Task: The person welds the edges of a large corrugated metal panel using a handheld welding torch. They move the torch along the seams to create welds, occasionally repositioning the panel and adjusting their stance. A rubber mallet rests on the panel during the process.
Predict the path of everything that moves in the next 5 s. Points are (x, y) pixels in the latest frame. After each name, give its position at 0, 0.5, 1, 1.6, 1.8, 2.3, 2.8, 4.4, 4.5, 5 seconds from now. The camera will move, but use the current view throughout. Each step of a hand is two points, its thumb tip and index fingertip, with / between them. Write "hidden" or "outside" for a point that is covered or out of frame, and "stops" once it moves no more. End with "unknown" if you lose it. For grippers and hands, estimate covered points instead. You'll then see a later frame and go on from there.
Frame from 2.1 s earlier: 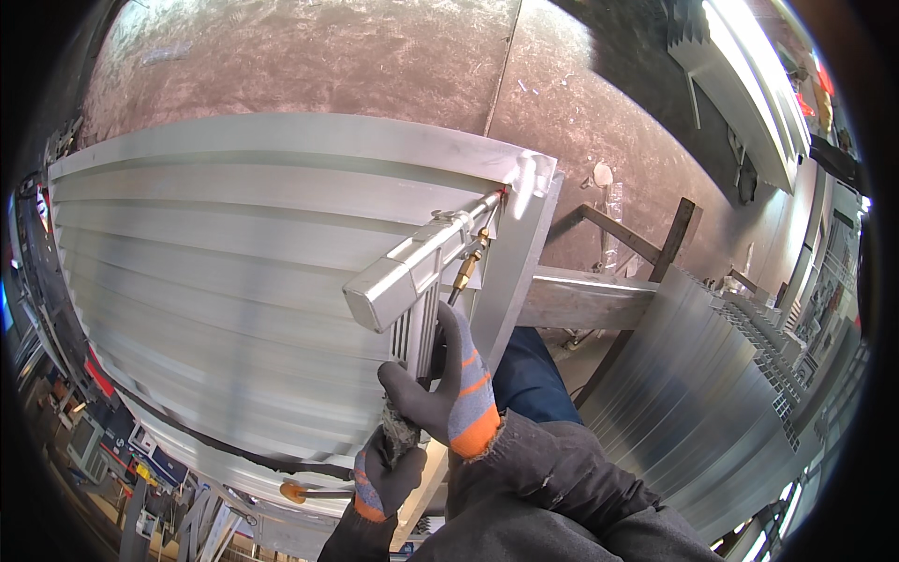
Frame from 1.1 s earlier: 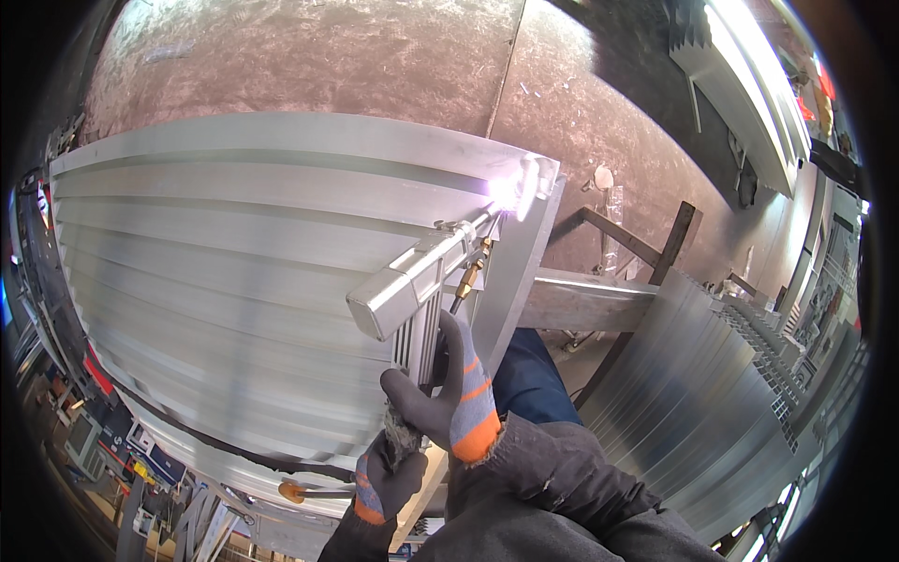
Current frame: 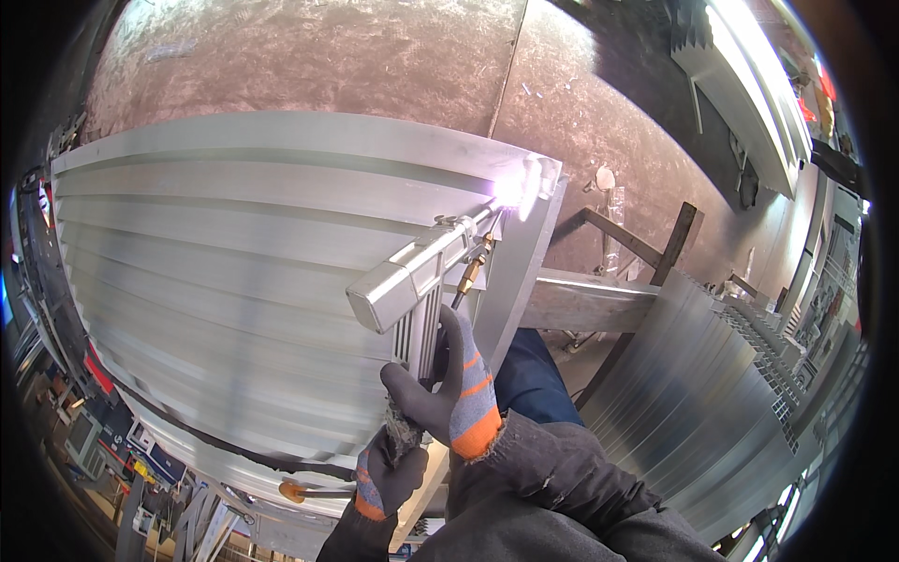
silver handheld welding torch: (420, 291) (417, 304) (378, 397) (452, 408) (508, 387) (412, 435) (404, 384) stops
left hand: (421, 451)/(416, 445) (415, 461)/(411, 457) (416, 504)/(408, 497) (423, 488)/(433, 477) (411, 479)/(410, 473) (400, 503)/(397, 489) (418, 491)/(409, 477) (407, 496)/(398, 480) stops
right hand: (391, 372)/(424, 312) (386, 394)/(428, 319) (368, 477)/(385, 418) (436, 446)/(454, 411) (491, 422)/(506, 381) (402, 469)/(417, 434) (383, 448)/(408, 405) (380, 446)/(404, 407) stops

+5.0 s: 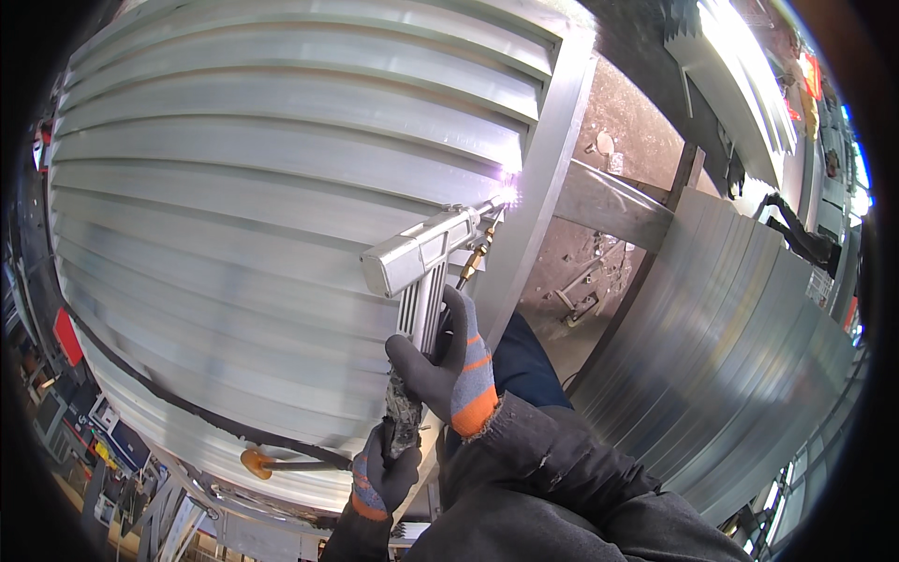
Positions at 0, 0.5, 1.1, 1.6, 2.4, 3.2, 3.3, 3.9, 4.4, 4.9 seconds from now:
silver handheld welding torch: (427, 273) (425, 282) (421, 292) (410, 306) (421, 291) (418, 301) (418, 304) (415, 316) (413, 323) (411, 330)
left hand: (415, 452)/(402, 434) (411, 456)/(404, 448) (414, 461)/(404, 448) (408, 472)/(400, 459) (408, 463)/(401, 444) (408, 470)/(398, 448) (407, 471)/(399, 449) (402, 478)/(398, 467) stops
right hand: (394, 343)/(429, 290) (395, 355)/(427, 303) (394, 366)/(426, 311) (380, 380)/(417, 323) (388, 363)/(420, 314) (386, 375)/(419, 325) (386, 378)/(419, 327) (385, 388)/(417, 333) (382, 397)/(415, 342) (380, 404)/(413, 351)

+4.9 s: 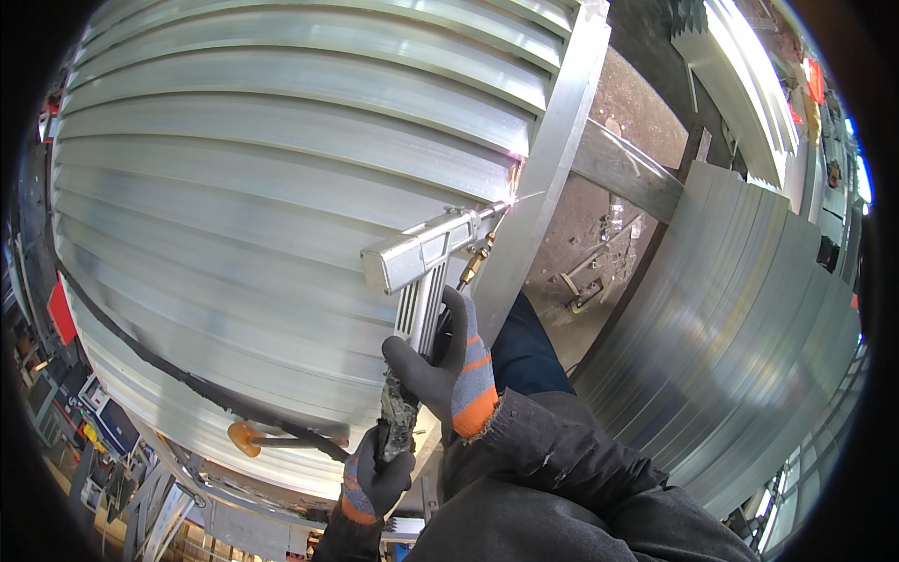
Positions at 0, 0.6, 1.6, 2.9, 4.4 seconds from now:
silver handheld welding torch: (427, 270) (417, 277) (428, 273) (424, 301) (420, 329)
left hand: (408, 454)/(399, 435) (410, 459)/(403, 442) (411, 454)/(403, 434) (408, 468)/(400, 450) (422, 478)/(415, 466)
right hand: (391, 344)/(430, 289) (389, 352)/(419, 300) (396, 345)/(423, 299) (389, 374)/(420, 327) (395, 405)/(419, 348)

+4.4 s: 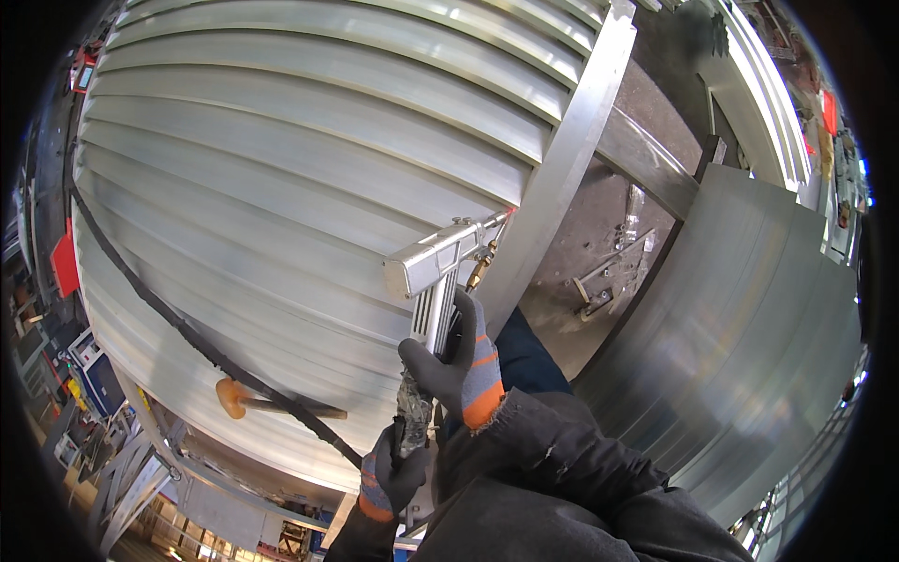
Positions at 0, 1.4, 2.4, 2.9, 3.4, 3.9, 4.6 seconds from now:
silver handheld welding torch: (441, 277) (439, 264) (434, 284) (433, 295) (437, 309) (553, 327) (509, 364)
orange rubber mallet: (261, 403) (261, 403) (261, 403) (261, 403) (261, 403) (261, 403) (278, 280)
left hand: (422, 450)/(414, 437) (407, 443)/(403, 427) (400, 456)/(399, 448) (400, 464)/(398, 453) (407, 487)/(397, 455) (294, 386)/(297, 390) (297, 278)/(299, 280)
right hand: (407, 349)/(439, 293) (404, 321)/(433, 283) (398, 347)/(429, 301) (398, 360)/(429, 318) (399, 382)/(434, 330) (528, 375)/(533, 329) (484, 405)/(496, 365)

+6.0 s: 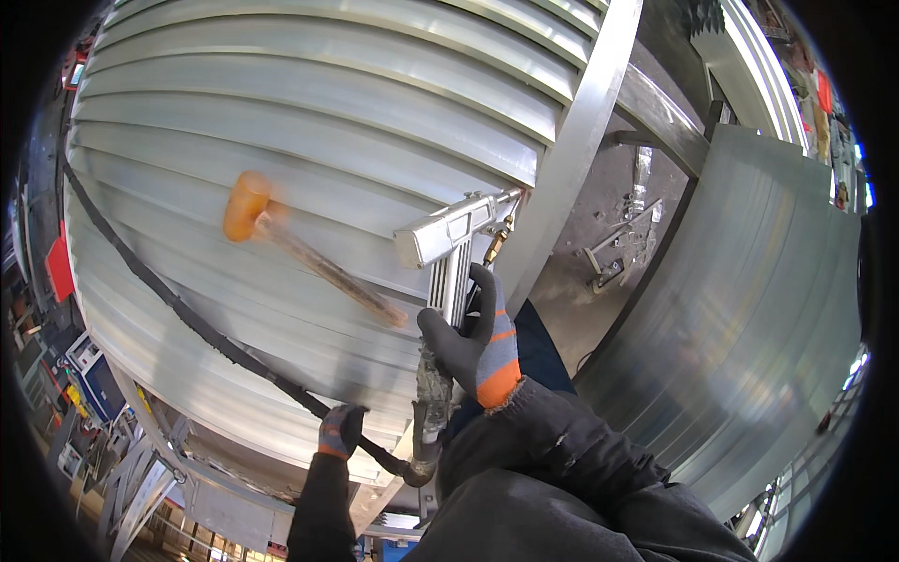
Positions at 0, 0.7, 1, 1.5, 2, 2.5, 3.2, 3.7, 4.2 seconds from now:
silver handheld welding torch: (452, 249) (448, 249) (447, 247) (453, 241) (455, 242) (450, 251) (445, 267) (441, 276) (430, 293)
left hand: (363, 416)/(366, 412) (427, 417)/(396, 377) (415, 417)/(395, 379) (423, 419)/(400, 378) (425, 421)/(402, 380) (420, 429)/(397, 387) (412, 438)/(394, 399) (409, 444)/(389, 404) (400, 457)/(381, 420)
right hand: (428, 317)/(462, 270) (410, 310)/(446, 267) (407, 308)/(439, 269) (414, 300)/(447, 265) (421, 299)/(454, 264) (417, 311)/(447, 274) (408, 330)/(439, 291) (404, 342)/(434, 301) (391, 364)/(426, 311)

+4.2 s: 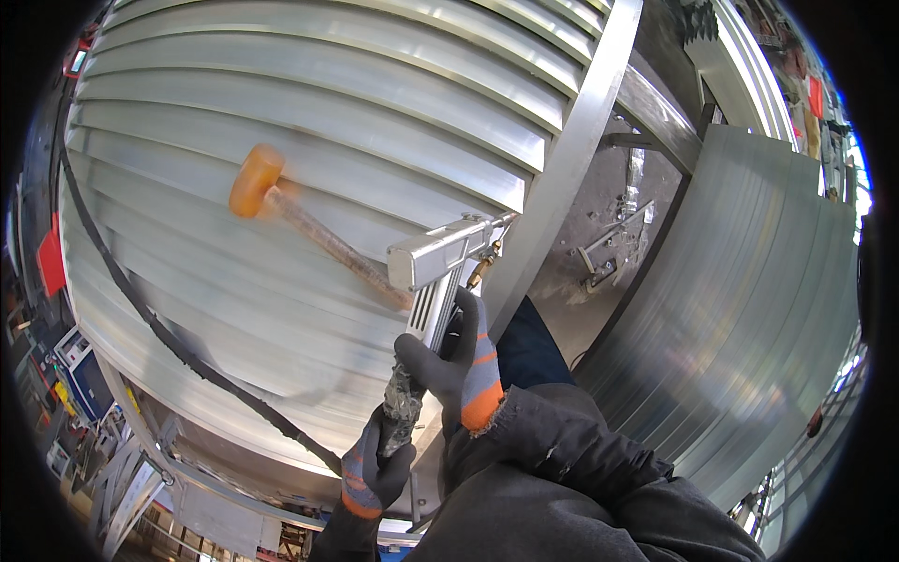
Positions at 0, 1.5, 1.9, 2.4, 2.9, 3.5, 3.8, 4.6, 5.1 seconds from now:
silver handheld welding torch: (441, 273) (446, 270) (440, 279) (436, 294) (433, 305) (417, 321) (427, 307) (426, 307) (425, 314)
left hand: (407, 446)/(387, 407) (416, 437)/(393, 397) (413, 444)/(392, 404) (409, 452)/(388, 414) (407, 460)/(387, 422) (396, 470)/(376, 435) (404, 453)/(386, 420) stops
right hand: (405, 341)/(437, 289) (413, 325)/(439, 293) (409, 337)/(435, 301) (405, 349)/(432, 314) (400, 362)/(428, 327) (383, 386)/(416, 334) (394, 362)/(421, 327) (395, 357)/(422, 326) (395, 366)/(418, 336)

